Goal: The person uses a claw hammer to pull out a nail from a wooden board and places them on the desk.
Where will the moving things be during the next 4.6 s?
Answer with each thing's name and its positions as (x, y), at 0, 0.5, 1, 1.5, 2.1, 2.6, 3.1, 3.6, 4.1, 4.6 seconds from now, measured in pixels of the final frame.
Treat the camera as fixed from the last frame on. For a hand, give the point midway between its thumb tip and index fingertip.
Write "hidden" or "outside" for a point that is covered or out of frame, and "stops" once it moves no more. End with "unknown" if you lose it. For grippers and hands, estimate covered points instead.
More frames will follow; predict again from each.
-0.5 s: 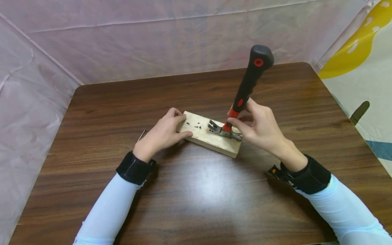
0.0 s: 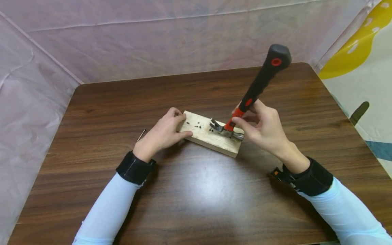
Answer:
red and black claw hammer: (252, 96) (262, 96) (268, 97) (266, 93) (262, 91) (260, 91) (258, 92) (258, 92) (256, 94) (253, 94)
steel nail: (212, 125) (213, 125) (212, 125) (211, 123) (207, 124) (204, 124) stops
left hand: (188, 124) (188, 124) (188, 124) (187, 123) (192, 118) (202, 118) (204, 122) (203, 124) (204, 126) (202, 123)
right hand: (234, 115) (240, 114) (241, 113) (240, 110) (237, 110) (234, 110) (232, 111) (230, 112) stops

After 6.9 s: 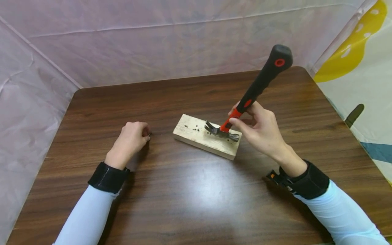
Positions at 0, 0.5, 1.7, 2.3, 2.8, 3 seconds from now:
left hand: (148, 135) (146, 136) (148, 134) (165, 130) (176, 128) (179, 127)

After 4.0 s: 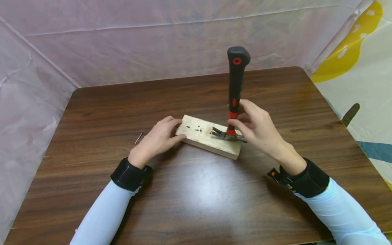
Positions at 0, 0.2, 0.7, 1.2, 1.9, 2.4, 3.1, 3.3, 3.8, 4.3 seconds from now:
red and black claw hammer: (235, 96) (230, 95) (216, 94) (208, 93) (202, 93) (207, 92) (216, 92) (221, 93) (228, 97) (232, 97)
right hand: (227, 115) (224, 114) (215, 113) (209, 112) (205, 112) (207, 111) (213, 111) (215, 112) (220, 115) (222, 115)

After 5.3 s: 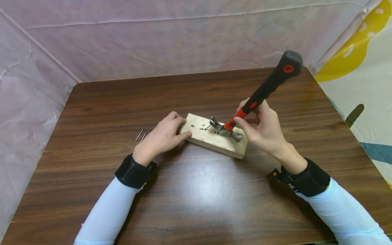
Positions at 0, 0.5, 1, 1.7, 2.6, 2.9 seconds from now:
red and black claw hammer: (257, 99) (262, 98) (265, 98) (260, 97) (257, 95) (258, 95)
steel nail: (208, 127) (210, 126) (211, 125) (210, 124) (190, 118) hidden
left hand: (187, 127) (205, 119) (215, 120) (211, 120) (190, 118) (179, 122)

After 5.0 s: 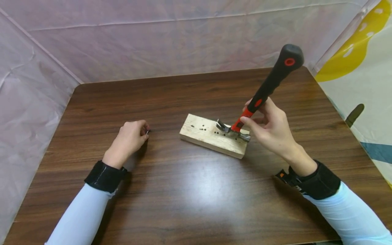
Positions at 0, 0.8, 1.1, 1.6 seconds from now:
left hand: (147, 133) (150, 132) (155, 131) (165, 132)

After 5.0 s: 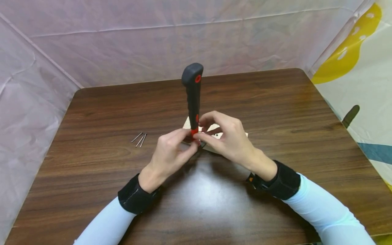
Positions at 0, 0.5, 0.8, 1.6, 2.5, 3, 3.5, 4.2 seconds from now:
red and black claw hammer: (194, 112) (173, 106) (161, 102) (155, 111) (157, 113) (157, 112) (162, 119) (166, 127)
left hand: (195, 137) (179, 134) (170, 132) (164, 138) stops
right hand: (196, 131) (215, 123) (229, 118) (244, 120) stops

